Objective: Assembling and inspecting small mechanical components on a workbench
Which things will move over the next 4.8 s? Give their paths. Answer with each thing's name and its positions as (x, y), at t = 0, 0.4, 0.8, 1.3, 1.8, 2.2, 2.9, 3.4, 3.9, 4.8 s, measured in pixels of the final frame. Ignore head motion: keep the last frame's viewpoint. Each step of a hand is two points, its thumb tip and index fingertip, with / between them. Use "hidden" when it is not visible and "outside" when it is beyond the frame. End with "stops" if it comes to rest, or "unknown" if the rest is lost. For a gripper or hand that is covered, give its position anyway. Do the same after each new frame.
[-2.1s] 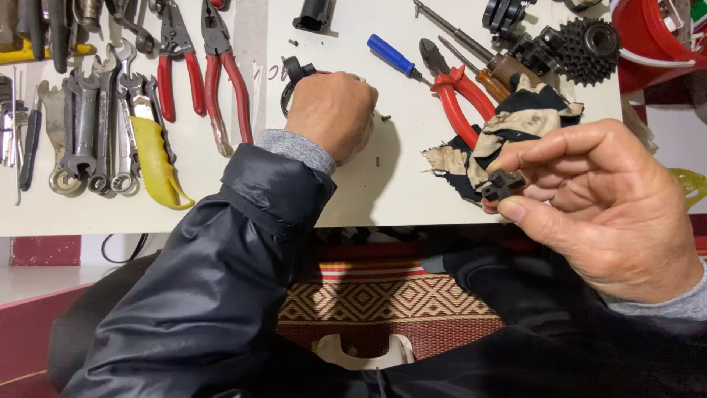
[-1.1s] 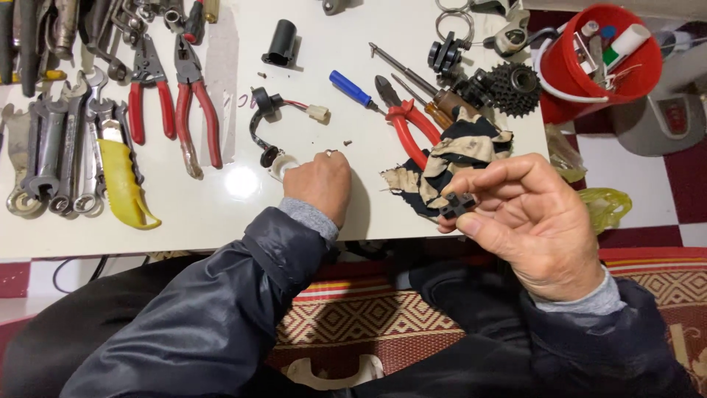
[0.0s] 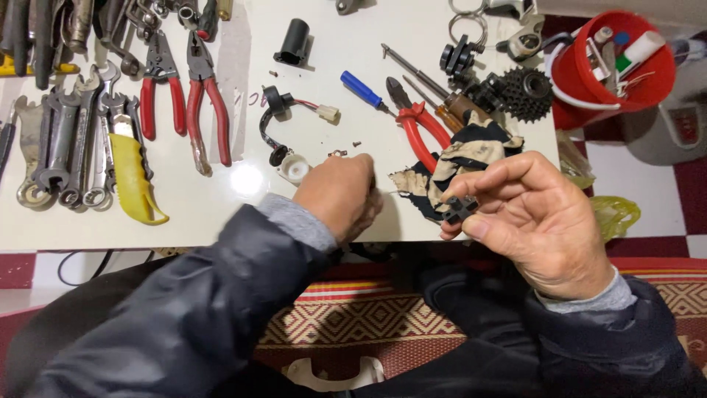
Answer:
small black plastic switch rotor: (460, 209) (440, 211) (409, 208) (408, 210) (404, 215) (402, 216) (408, 211) (419, 211) (426, 194) (441, 184)
tiny metal spring: (391, 192) (399, 221) hidden hidden hidden hidden hidden hidden hidden hidden
left hand: (371, 194)/(360, 189) (390, 214)/(408, 217) (379, 217)/(378, 194) (377, 213)/(374, 192) (375, 215)/(376, 186) (368, 214)/(375, 184) (381, 216)/(387, 176) (385, 224)/(396, 174) (406, 220)/(411, 181) (336, 133)/(333, 116)
right hand: (472, 224)/(480, 187) (459, 232)/(471, 181) (422, 234)/(434, 186) (416, 239)/(430, 193) (416, 243)/(426, 199) (415, 245)/(425, 201) (419, 236)/(430, 192) (432, 229)/(445, 189) (445, 202)/(443, 181) (461, 192)/(461, 176)

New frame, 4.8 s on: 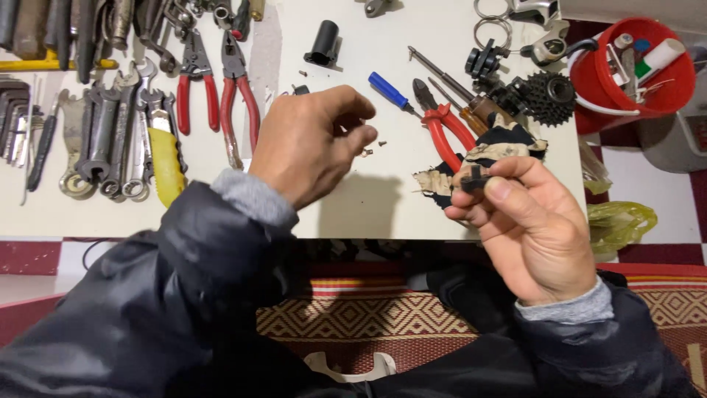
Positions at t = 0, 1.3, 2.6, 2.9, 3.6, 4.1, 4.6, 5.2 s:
small black plastic switch rotor: (475, 179) (480, 186) (459, 196) (454, 197) (452, 199) (450, 199) stops
small copper contact plate: (366, 153) hidden (439, 190) (444, 190) hidden hidden hidden hidden
left hand: (374, 128)/(370, 112) (348, 151)/(352, 146) (435, 177)/(443, 177) (433, 186)/(445, 180) (440, 200)/(450, 177) (458, 209)/(445, 187) (443, 205)/(456, 178) (448, 205)/(455, 184)
right hand: (495, 187)/(495, 172) (500, 194)/(499, 176) (475, 206)/(477, 189) (470, 207)/(471, 189) (466, 210)/(472, 191) (463, 210)/(471, 192) (462, 212)/(469, 192) (459, 215)/(469, 193)

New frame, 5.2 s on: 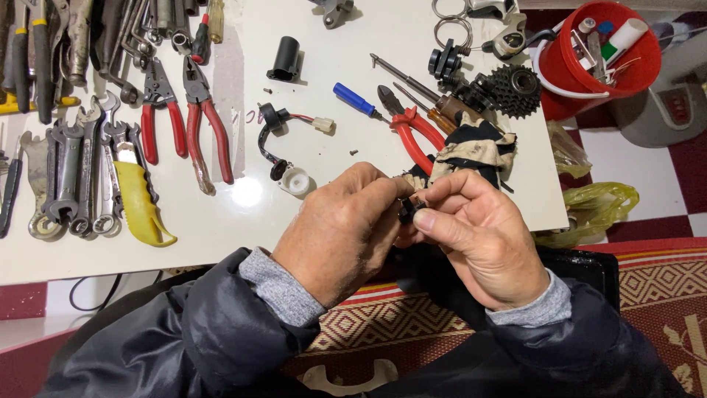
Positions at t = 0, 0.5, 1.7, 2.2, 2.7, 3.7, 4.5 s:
small black plastic switch rotor: (409, 209) (408, 210) (413, 220) (408, 226) (408, 229) (412, 225) (407, 229)
left hand: (406, 214)/(412, 192) (401, 212)/(412, 194) (397, 217)/(418, 206) (389, 231)/(410, 215) (391, 235)/(405, 215) (399, 225)/(410, 212) (317, 159)/(315, 159)
right hand: (422, 221)/(431, 198) (420, 224)/(430, 198) (422, 234)/(433, 200) (414, 246)/(428, 198) (412, 248)/(424, 202) (416, 245)/(419, 202) (419, 246)/(420, 217)

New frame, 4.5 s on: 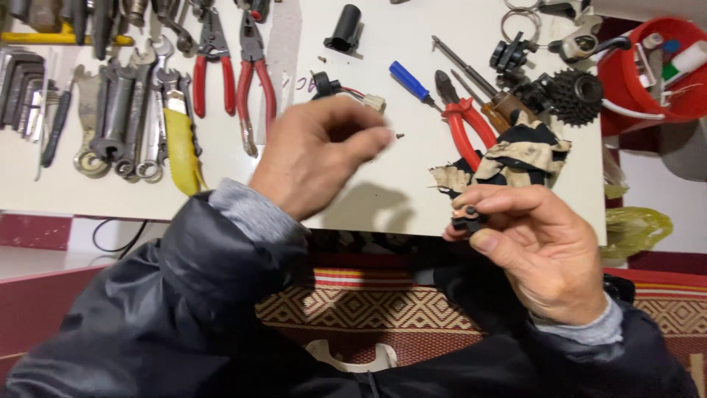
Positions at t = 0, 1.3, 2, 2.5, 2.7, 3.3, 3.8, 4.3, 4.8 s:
small black plastic switch rotor: (468, 221) (464, 220) (453, 219) (450, 219) (451, 220) (453, 221) (457, 219) stops
white plastic cup housing: hidden (322, 142) (334, 154) (374, 179) (393, 193) (415, 207) (413, 202) (410, 199) (407, 194)
small copper contact plate: (467, 211) (463, 210) (452, 211) (449, 211) (450, 211) (450, 213) (455, 210) stops
left hand: (391, 135)/(386, 135) (338, 152)/(317, 129) (352, 177)/(331, 133) (384, 212)/(367, 147) (399, 221)/(393, 173) (420, 235)/(420, 185) (424, 234)/(413, 172) (421, 228)/(419, 172) (412, 224)/(398, 143)
right hand: (479, 241)/(485, 211) (476, 241)/(480, 207) (465, 242)/(469, 206) (462, 240)/(465, 208) (462, 240)/(466, 210) (464, 238)/(469, 208) (469, 237)/(473, 206) stops

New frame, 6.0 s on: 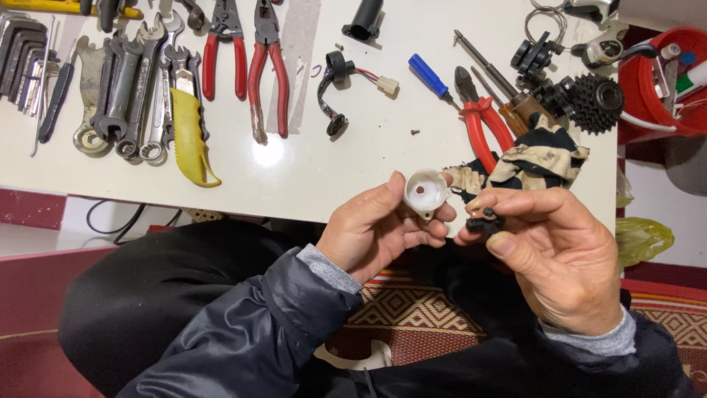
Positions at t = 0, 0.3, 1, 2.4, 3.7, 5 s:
white plastic cup housing: (425, 191) (424, 197) (425, 198) (424, 194) (426, 195) (438, 200)
left hand: (397, 175)/(447, 183) (395, 173)/(453, 197) (399, 175)/(446, 200) (404, 175)/(429, 193) (401, 170)/(443, 196) (417, 192)/(441, 177)
right hand: (496, 244)/(504, 212) (493, 245)/(502, 211) (494, 241)/(499, 208) (495, 239)/(503, 206) (497, 241)/(503, 207) (509, 234)/(517, 201)

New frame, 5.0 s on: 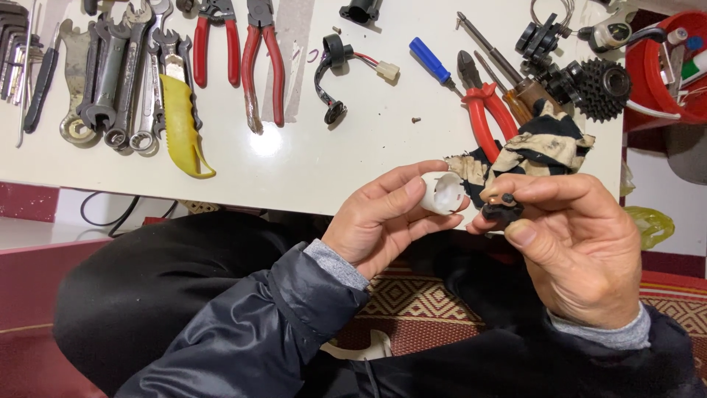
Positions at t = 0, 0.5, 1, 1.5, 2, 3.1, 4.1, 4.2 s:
small black plastic switch rotor: (503, 210) (495, 208) (494, 209) (496, 209) (496, 209) (544, 204) (556, 204) (556, 205)
white plastic cup housing: (442, 192) (444, 193) (452, 200) stops
small copper contact plate: (503, 200) (496, 198) (492, 199) (494, 199) (494, 199) (550, 191) (561, 191) (561, 191)
left hand: (420, 185)/(445, 168) (424, 187)/(442, 167) (432, 196)/(449, 172) (434, 195)/(451, 170) (433, 192)/(450, 171) stops
right hand: (516, 229)/(524, 194) (507, 229)/(515, 195) (503, 224)/(520, 184) (507, 226)/(522, 184) (506, 227)/(522, 187) (573, 218)/(552, 177) (585, 216)/(560, 174) (584, 216)/(561, 177)

